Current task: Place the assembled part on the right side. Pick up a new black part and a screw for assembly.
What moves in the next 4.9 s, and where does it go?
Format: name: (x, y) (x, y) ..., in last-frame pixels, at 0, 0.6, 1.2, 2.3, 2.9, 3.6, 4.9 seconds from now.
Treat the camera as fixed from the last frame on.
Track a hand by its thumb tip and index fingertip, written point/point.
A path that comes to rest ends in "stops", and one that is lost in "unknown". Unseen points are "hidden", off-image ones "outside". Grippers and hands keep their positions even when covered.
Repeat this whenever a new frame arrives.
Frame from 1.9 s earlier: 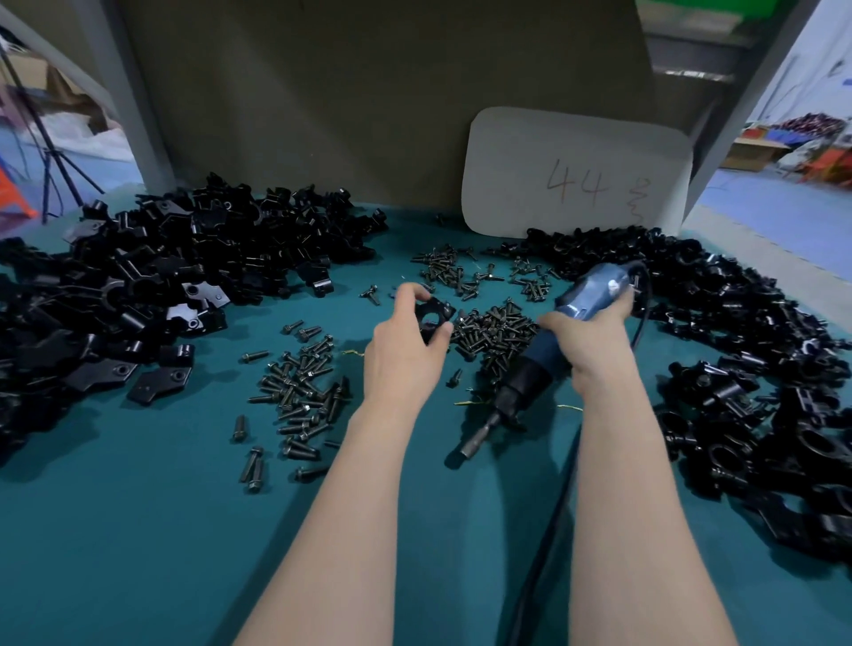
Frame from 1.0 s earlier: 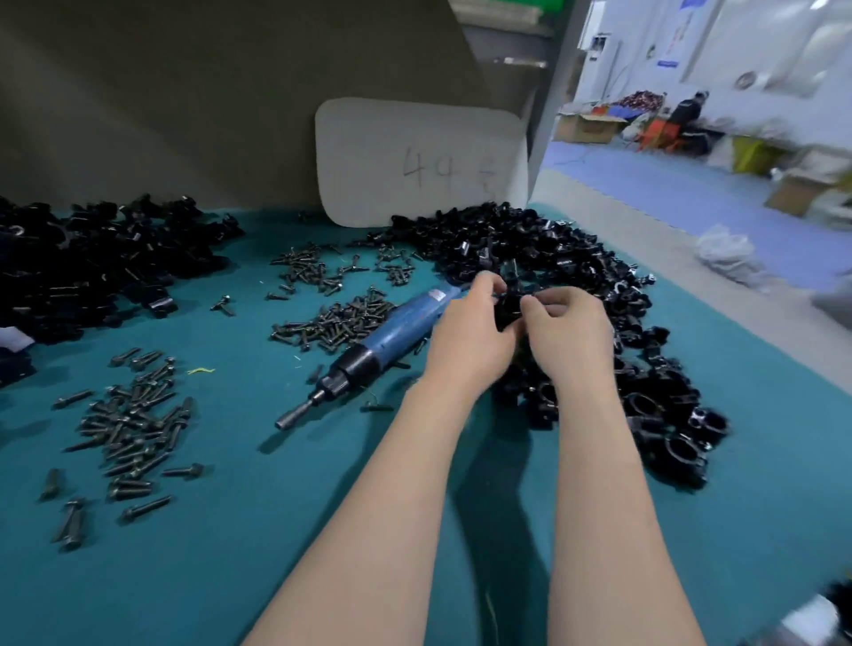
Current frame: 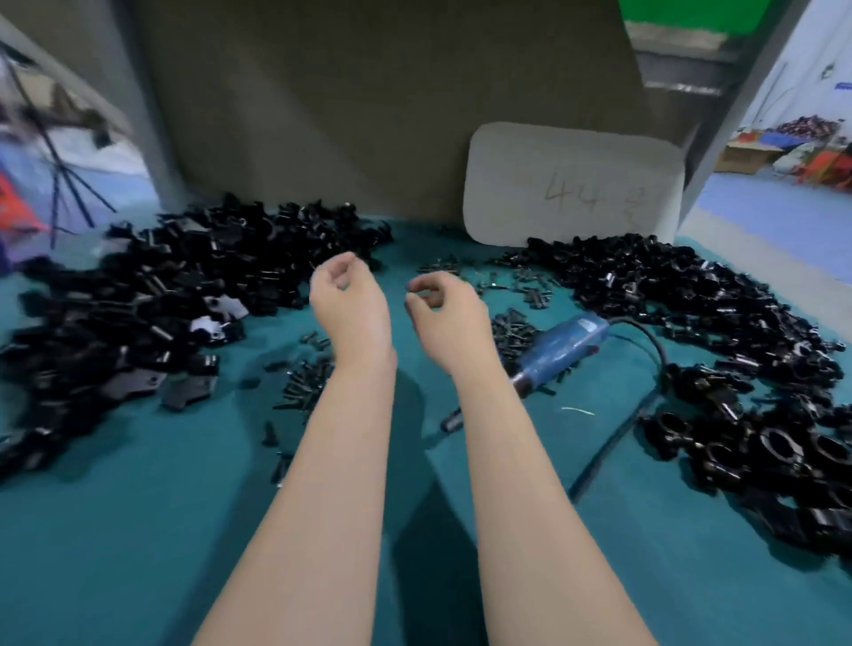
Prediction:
black clamp bracket: hidden (240, 331) (524, 270) (493, 265) (417, 298) (414, 300) (410, 309)
black half-ring clamp cap: hidden hidden hidden (589, 264) (454, 282) (442, 307) (423, 320)
left hand: (350, 269)/(354, 256) (140, 264)/(121, 237) (541, 265)/(541, 265) (504, 258)/(507, 271) (426, 301)/(428, 281) (433, 294)/(431, 292) (414, 302)/(421, 312)
right hand: (409, 291)/(406, 284) (229, 335)/(222, 343) (574, 281)/(565, 258) (591, 247)/(595, 248) (461, 286)/(471, 278) (434, 313)/(433, 289) (494, 304)/(481, 291)

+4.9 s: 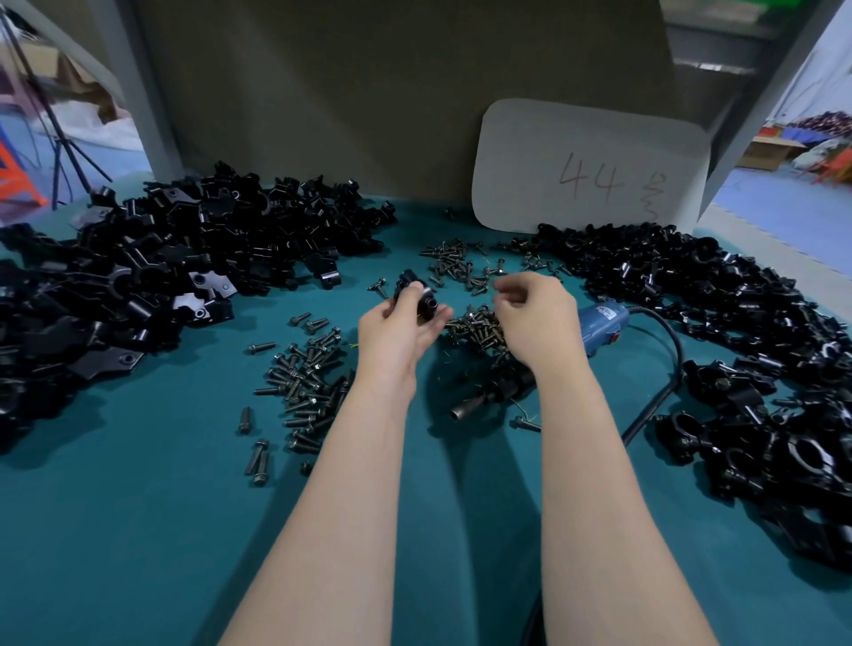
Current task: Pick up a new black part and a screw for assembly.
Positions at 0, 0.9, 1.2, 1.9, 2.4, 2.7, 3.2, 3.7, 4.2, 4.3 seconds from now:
black clamp bracket: (414, 293) (412, 300) (417, 300) (427, 297) (430, 297) (428, 300) (423, 304) stops
black half-ring clamp cap: (427, 306) (420, 294) (425, 294) (447, 293) (450, 293) (446, 296) (433, 295) (444, 311) (439, 306) (438, 305)
small dark screw: hidden hidden hidden (469, 300) (467, 296) (465, 292) (460, 284) (444, 292) (436, 290) (436, 291)
left hand: (419, 286)/(425, 297) (421, 296)/(421, 293) (426, 296)/(429, 297) (446, 302)/(428, 282) (454, 307)/(439, 282) (456, 303)/(448, 291) (440, 297)/(441, 304) (453, 302)/(438, 303) (445, 296)/(429, 304) (446, 294)/(431, 308)
right hand: (505, 291)/(492, 277) (479, 343)/(477, 335) (469, 356)/(475, 351) (442, 290)/(456, 284) (447, 287)/(455, 283) (446, 283)/(452, 283) (470, 283)/(461, 281) (455, 286)/(449, 284) (445, 277)/(452, 287) (445, 275)/(452, 287)

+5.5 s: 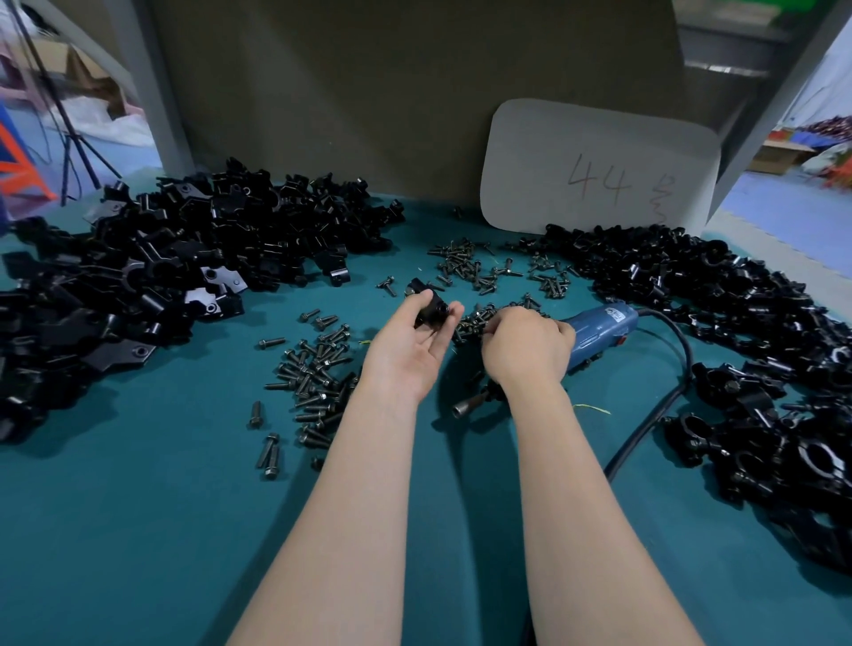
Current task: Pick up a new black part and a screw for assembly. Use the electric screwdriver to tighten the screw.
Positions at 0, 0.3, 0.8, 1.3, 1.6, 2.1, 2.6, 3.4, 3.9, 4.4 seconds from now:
blue electric screwdriver: (583, 337) (583, 337) (583, 337) (563, 345) (550, 351) (600, 279) (589, 305) (582, 306) (579, 302) (575, 302)
black clamp bracket: (426, 302) (424, 301) (423, 294) (423, 303) (410, 305) stops
black half-ring clamp cap: (437, 314) (436, 313) (435, 289) (436, 315) (426, 314) (421, 304) (424, 315) stops
small dark screw: hidden (469, 292) (455, 309) hidden hidden hidden hidden hidden hidden hidden
left hand: (436, 294)/(442, 302) (436, 296)/(437, 301) (450, 289)/(446, 286) (435, 296)/(436, 302) (425, 297)/(423, 301) (426, 297)/(423, 303) (429, 309)/(420, 321) (425, 311)/(410, 325) (423, 309)/(408, 323) (422, 307)/(402, 319)
right hand: (497, 331)/(492, 328) (479, 289)/(471, 287) (457, 299)/(466, 303) (528, 319)/(605, 303) (536, 327)/(604, 312) (593, 250)/(624, 273) (649, 251)/(607, 274) (642, 276)/(605, 292) (637, 275)/(602, 290) (630, 276)/(597, 291)

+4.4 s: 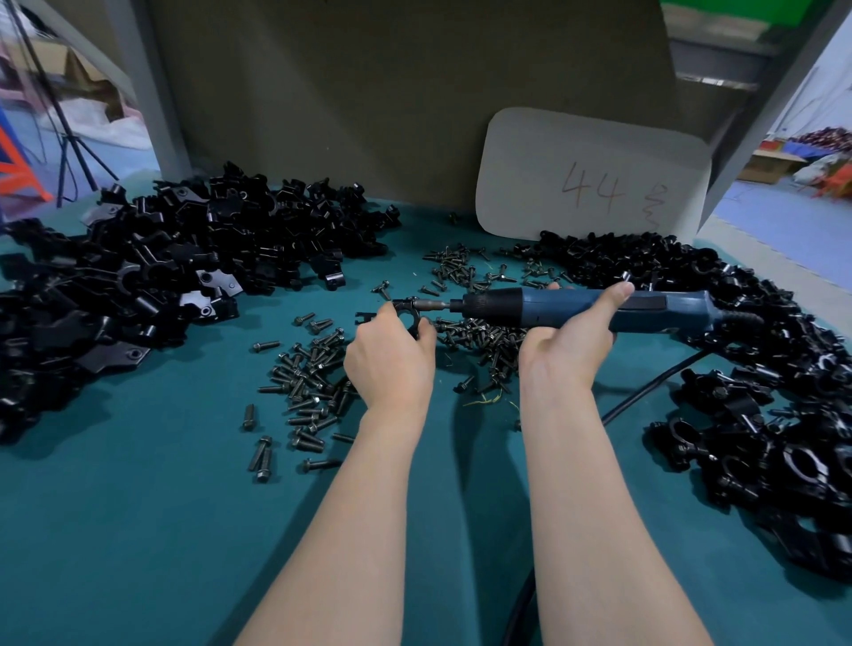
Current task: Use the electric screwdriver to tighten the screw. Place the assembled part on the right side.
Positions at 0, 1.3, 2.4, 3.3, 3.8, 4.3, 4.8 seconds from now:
blue electric screwdriver: (566, 308) (562, 331) (544, 353) stops
black clamp bracket: (401, 314) (403, 292) (458, 311) (427, 299) (411, 307) stops
black half-ring clamp cap: (414, 317) (412, 314) (472, 303) (438, 293) (425, 321) (424, 317) (428, 312)
small dark screw: hidden hidden hidden hidden hidden (448, 329) (446, 311)
left hand: (416, 312)/(396, 323) (405, 301)/(415, 299) (477, 307)/(464, 291) (449, 299)/(453, 298) (427, 301)/(428, 308) (419, 296)/(423, 305) (426, 297)/(430, 300)
right hand: (620, 283)/(588, 297) (586, 267)/(586, 300) (484, 280)/(468, 294) (469, 312)/(464, 321) (451, 356)/(449, 354) (452, 343)/(450, 335) (455, 300)/(453, 294)

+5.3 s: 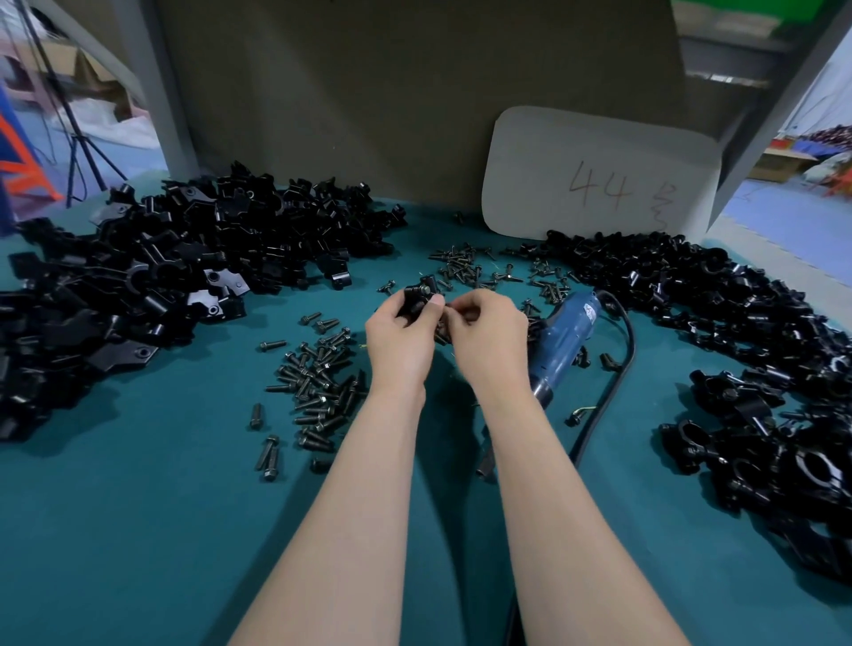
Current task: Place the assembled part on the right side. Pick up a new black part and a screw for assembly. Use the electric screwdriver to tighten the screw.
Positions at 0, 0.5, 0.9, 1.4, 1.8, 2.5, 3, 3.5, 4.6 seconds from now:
blue electric screwdriver: (547, 362) (547, 362) (547, 362) (539, 348) (527, 353) (579, 321) (586, 317) (585, 304) (588, 280)
black clamp bracket: (417, 300) (428, 292) (428, 289) (414, 306) (410, 310) (401, 308) (404, 313) (402, 312) (395, 313)
black half-ring clamp cap: (429, 292) (438, 287) (440, 283) (427, 319) (423, 322) (417, 317) (416, 308) (414, 307) (406, 305)
small dark screw: (446, 308) (458, 303) (460, 299) hidden hidden hidden (432, 325) (432, 327) hidden
left hand: (437, 297)/(436, 293) (448, 285)/(436, 271) (449, 281)/(450, 277) (429, 303)/(430, 304) (423, 307)/(420, 307) (415, 304)/(415, 305) (426, 306)/(426, 309) (419, 300)/(419, 309) (409, 299)/(390, 306)
right hand: (451, 301)/(446, 302) (463, 285)/(461, 321) (489, 265)/(485, 316) (572, 319)/(597, 320) (507, 328)/(583, 311) (623, 255)/(616, 290) (662, 284)/(621, 302) (646, 272)/(614, 290) (616, 256)/(611, 270)

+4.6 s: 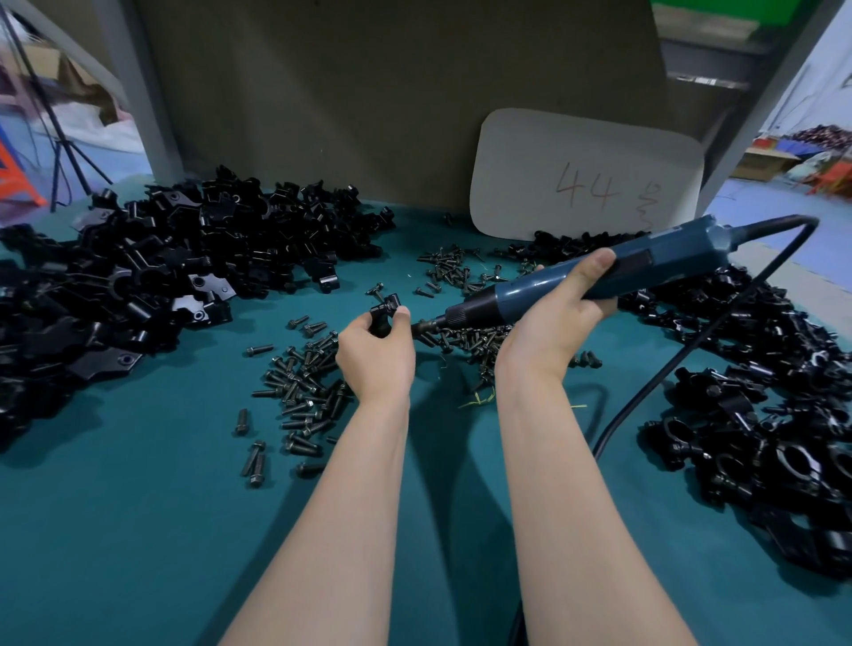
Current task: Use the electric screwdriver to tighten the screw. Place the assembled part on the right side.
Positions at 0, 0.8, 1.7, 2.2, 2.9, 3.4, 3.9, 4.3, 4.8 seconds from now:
blue electric screwdriver: (570, 281) (576, 267) (578, 356) (567, 376) stops
black clamp bracket: (383, 316) (395, 320) (510, 310) (695, 368) hidden hidden hidden hidden hidden
black half-ring clamp cap: (394, 308) (405, 315) (526, 308) hidden hidden hidden hidden hidden hidden
black clamp bracket: hidden hidden hidden hidden hidden hidden (357, 242) (525, 266) (597, 271)
left hand: (396, 302)/(379, 309) (413, 313)/(412, 332) (524, 312)/(511, 273) (690, 387)/(686, 360) (478, 271)/(489, 257) (159, 255)/(162, 245) (258, 241)/(257, 232) (525, 255)/(524, 256) (608, 268)/(585, 253)
right hand: (599, 257)/(595, 270) (614, 244)/(607, 239) (558, 358)/(581, 323) (733, 321)/(726, 322) (560, 274)/(552, 270) (294, 289)/(293, 256) (343, 235)/(346, 220) (534, 278)/(517, 227) (633, 296)/(639, 304)

